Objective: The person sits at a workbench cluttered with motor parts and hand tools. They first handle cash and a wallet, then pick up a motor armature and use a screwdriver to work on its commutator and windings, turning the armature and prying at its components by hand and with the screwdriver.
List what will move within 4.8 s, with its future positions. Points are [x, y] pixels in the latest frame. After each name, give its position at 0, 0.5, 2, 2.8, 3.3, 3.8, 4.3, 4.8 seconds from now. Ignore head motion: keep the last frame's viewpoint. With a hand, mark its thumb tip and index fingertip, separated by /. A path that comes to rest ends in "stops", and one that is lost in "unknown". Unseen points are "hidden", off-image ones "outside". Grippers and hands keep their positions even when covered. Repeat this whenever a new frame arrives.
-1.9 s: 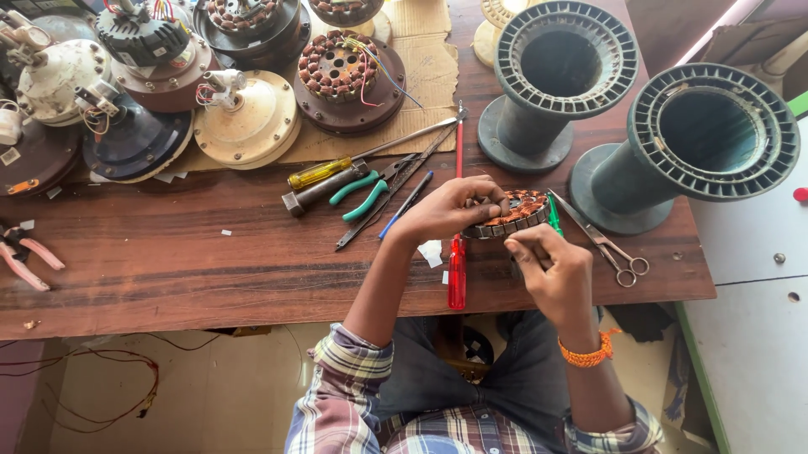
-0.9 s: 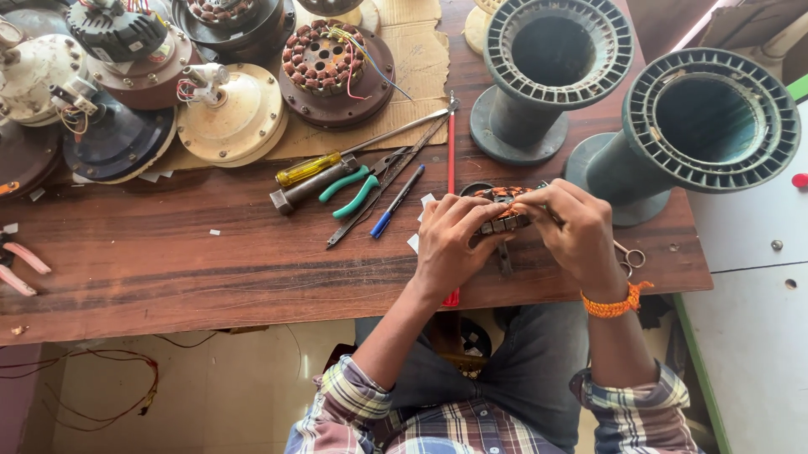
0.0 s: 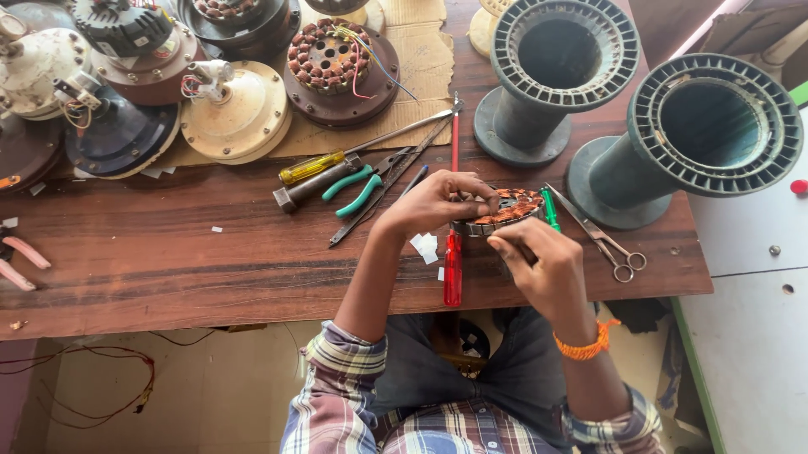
copper-wound motor armature with shaft: [502, 212] [504, 211] [493, 189] [499, 210] stops
left hand: [488, 214]/[494, 209] [493, 212]/[497, 208] [493, 205]/[490, 169] [502, 233]/[502, 205] stops
right hand: [494, 237]/[502, 231] [497, 251]/[499, 251] [519, 243]/[516, 243] [529, 237]/[527, 238] [517, 238]/[516, 236] stops

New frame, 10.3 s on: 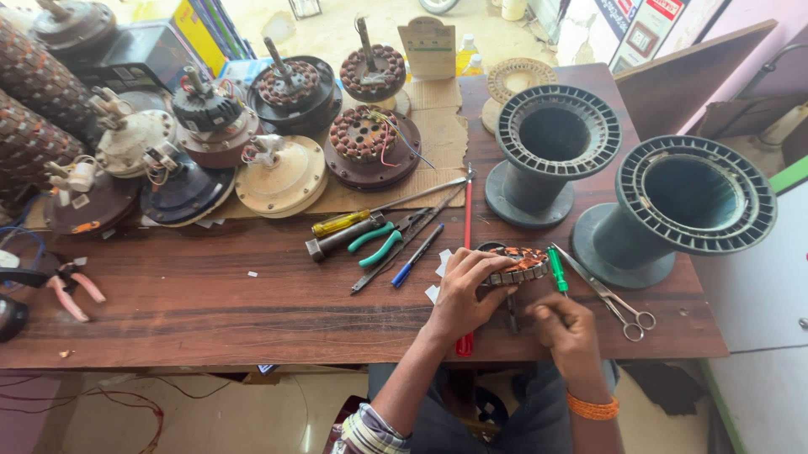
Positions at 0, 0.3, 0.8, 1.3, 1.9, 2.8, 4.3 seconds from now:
left hand: [514, 289]/[512, 260] [514, 294]/[512, 266] [519, 294]/[514, 265] [523, 294]/[516, 263] [521, 257]/[525, 245] [504, 261]/[516, 259] [504, 263]/[513, 263]
right hand: [538, 309]/[531, 311] [576, 321]/[568, 325] [565, 288]/[565, 282] [529, 246]/[529, 239] [521, 242]/[527, 238] [523, 312]/[524, 311] [518, 270]/[528, 268]

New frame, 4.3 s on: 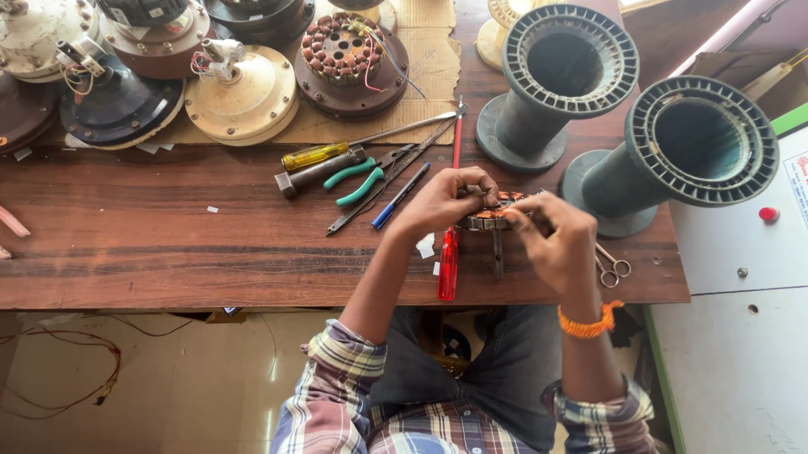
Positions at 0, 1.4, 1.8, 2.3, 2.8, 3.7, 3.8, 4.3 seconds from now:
left hand: [488, 203]/[498, 202] [515, 237]/[503, 204] [510, 198]/[512, 185] [495, 212]/[503, 204] [510, 243]/[498, 207] [508, 243]/[498, 211] [516, 237]/[495, 212] [496, 212]/[501, 212]
right hand: [507, 209]/[517, 206] [519, 193]/[519, 184] [508, 180]/[516, 173] [503, 237]/[511, 236] [514, 249]/[515, 250] [519, 203]/[522, 195] [514, 199]/[519, 192] [503, 218]/[512, 212]

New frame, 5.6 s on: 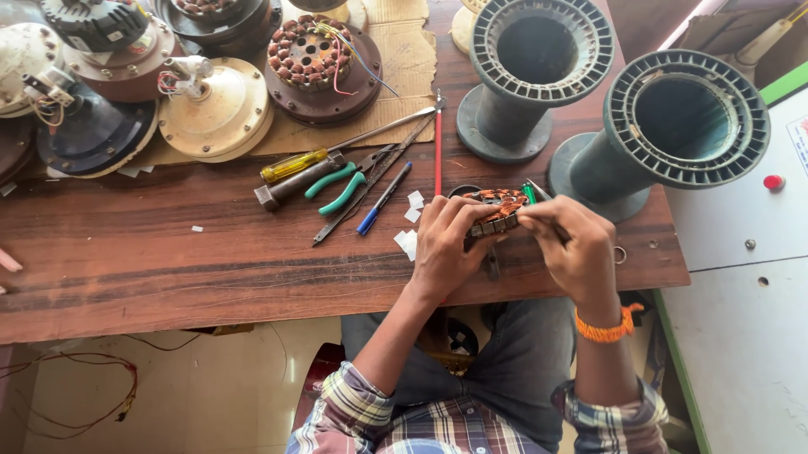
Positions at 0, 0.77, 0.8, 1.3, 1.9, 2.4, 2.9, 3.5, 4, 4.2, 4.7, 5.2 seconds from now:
left hand: [500, 237]/[493, 206] [492, 207]/[498, 200] [489, 209]/[494, 203] [486, 224]/[485, 206] [501, 237]/[483, 209] [509, 226]/[483, 211] [490, 209]/[493, 203] [491, 235]/[489, 208] [501, 236]/[491, 209] [500, 238]/[491, 212] [510, 222]/[488, 197] [485, 211]/[491, 207]
right hand: [525, 216]/[528, 210] [494, 202]/[507, 195] [493, 208]/[504, 201] [489, 249]/[492, 249] [533, 220]/[542, 217] [503, 188]/[507, 180] [500, 211]/[509, 208] [492, 245]/[496, 246] [541, 237]/[545, 232] [534, 220]/[541, 218] [499, 187]/[505, 179] [494, 221]/[502, 218]

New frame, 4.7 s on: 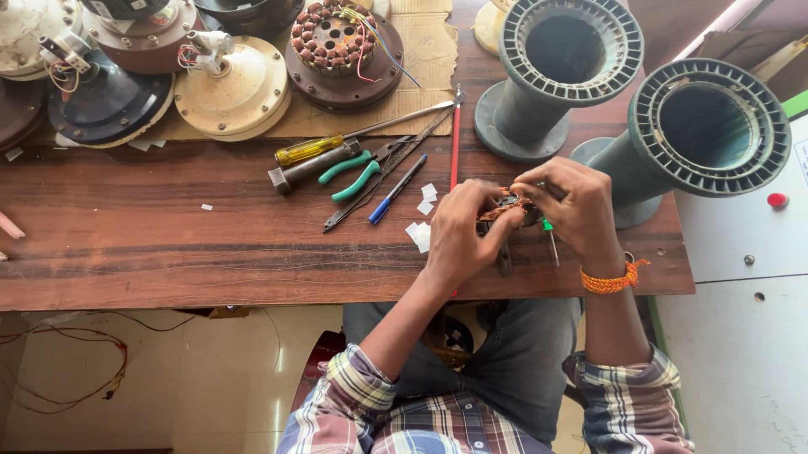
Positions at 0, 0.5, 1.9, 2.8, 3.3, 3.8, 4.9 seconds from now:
left hand: [523, 220]/[503, 194] [499, 207]/[504, 205] [524, 234]/[500, 206] [508, 228]/[505, 206] [521, 232]/[503, 206] [528, 229]/[503, 207] [522, 244]/[507, 205]
right hand: [515, 184]/[522, 177] [508, 218]/[517, 215] [524, 186]/[527, 180] [506, 246]/[512, 247] [557, 222]/[564, 218] [522, 184]/[525, 176] [526, 249]/[530, 251]

